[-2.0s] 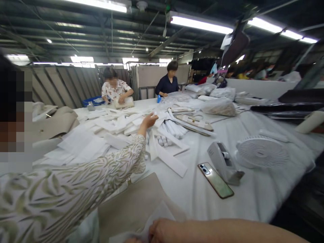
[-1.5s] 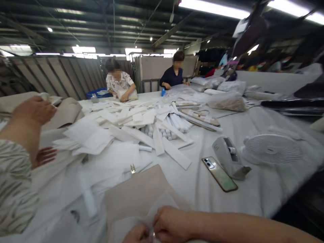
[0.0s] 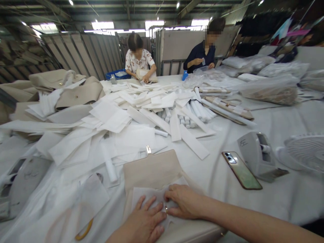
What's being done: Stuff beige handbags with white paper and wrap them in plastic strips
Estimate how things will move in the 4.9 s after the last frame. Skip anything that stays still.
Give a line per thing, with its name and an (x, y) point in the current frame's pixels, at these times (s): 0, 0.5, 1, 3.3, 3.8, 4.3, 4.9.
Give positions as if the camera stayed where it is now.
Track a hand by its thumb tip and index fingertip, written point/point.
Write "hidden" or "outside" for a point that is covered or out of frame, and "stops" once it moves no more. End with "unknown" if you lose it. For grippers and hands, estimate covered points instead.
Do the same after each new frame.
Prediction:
white protective paper sheet: (154, 204) (160, 208) (154, 210) hidden (149, 202) stops
white foam roll: (161, 133) (161, 133) (161, 133) (160, 129) (147, 168) (145, 181) (154, 177)
right hand: (170, 211)/(167, 203) (169, 213)/(168, 201) (169, 211)/(167, 202) (163, 134)/(166, 131) (166, 164)/(161, 162) (165, 173)/(159, 175) (150, 152)/(151, 150)

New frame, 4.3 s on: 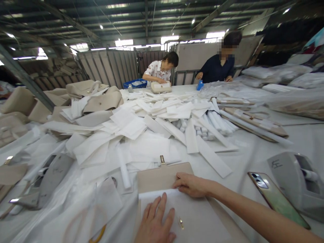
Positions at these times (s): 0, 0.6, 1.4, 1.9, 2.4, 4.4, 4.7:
beige handbag with gold clasp: (175, 206) (176, 208) (179, 228) (180, 231) (184, 231) outside outside
white protective paper sheet: (181, 219) (181, 219) (181, 219) (181, 219) (181, 219) outside outside
white foam roll: (159, 194) (169, 191) hidden hidden hidden hidden hidden
left hand: (176, 238)/(174, 210) (174, 229)/(169, 201) (170, 228)/(169, 204) outside (177, 220)/(178, 227) outside outside
right hand: (180, 188)/(174, 190) (165, 162)/(165, 161) unknown

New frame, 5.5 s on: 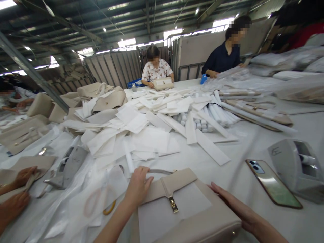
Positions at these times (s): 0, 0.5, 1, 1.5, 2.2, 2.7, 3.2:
beige handbag with gold clasp: (185, 209) (179, 205) (178, 195) (175, 195) (172, 192) (173, 189) (175, 191)
white protective paper sheet: (175, 211) (174, 208) (174, 188) (171, 185) (169, 180) stops
left hand: (152, 177)/(152, 173) (168, 157)/(166, 153) (160, 145)/(158, 142) (146, 181)/(142, 177) (132, 194)/(134, 194) (123, 193)/(134, 198) (141, 219)/(128, 197)
right hand: (209, 183)/(200, 193) (206, 200)/(192, 182) (203, 184)/(198, 175) (195, 174)/(192, 162) (222, 178)/(213, 181) (208, 177)/(204, 177) (211, 210)/(211, 193)

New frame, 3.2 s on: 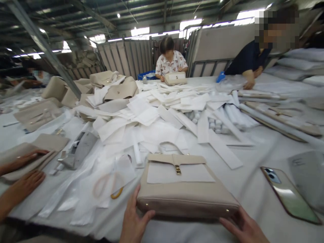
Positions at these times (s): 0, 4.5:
beige handbag with gold clasp: (183, 187) (134, 172)
white protective paper sheet: (180, 174) (149, 168)

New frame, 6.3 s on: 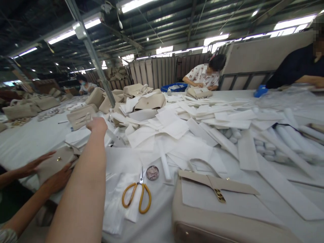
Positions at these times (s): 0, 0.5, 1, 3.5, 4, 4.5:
beige handbag with gold clasp: (223, 209) (223, 209) (223, 209) hidden hidden (182, 191)
white protective paper sheet: (223, 202) (223, 202) (223, 202) hidden hidden (216, 212)
clear plastic strip: hidden (153, 174) (158, 229) (176, 161) (171, 191) (181, 187)
left hand: (110, 119)/(106, 118) (161, 186)/(161, 189) outside (171, 167)/(177, 159) (176, 219)/(177, 201) (180, 210)/(182, 197)

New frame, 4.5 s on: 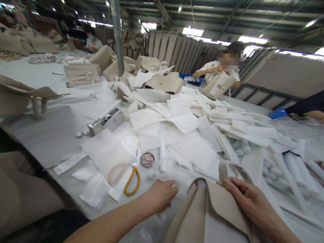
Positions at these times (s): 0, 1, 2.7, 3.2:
beige handbag with gold clasp: (218, 216) (194, 209) (192, 219) (198, 210)
white protective paper sheet: (220, 228) (189, 214) (180, 223) (180, 223)
clear plastic strip: (175, 182) (177, 164) (174, 171) (171, 172)
left hand: (169, 203)/(174, 192) (184, 159)/(183, 157) unknown
right hand: (222, 180)/(224, 192) (185, 169)/(187, 179) (184, 175)/(185, 185) (183, 175)/(185, 186)

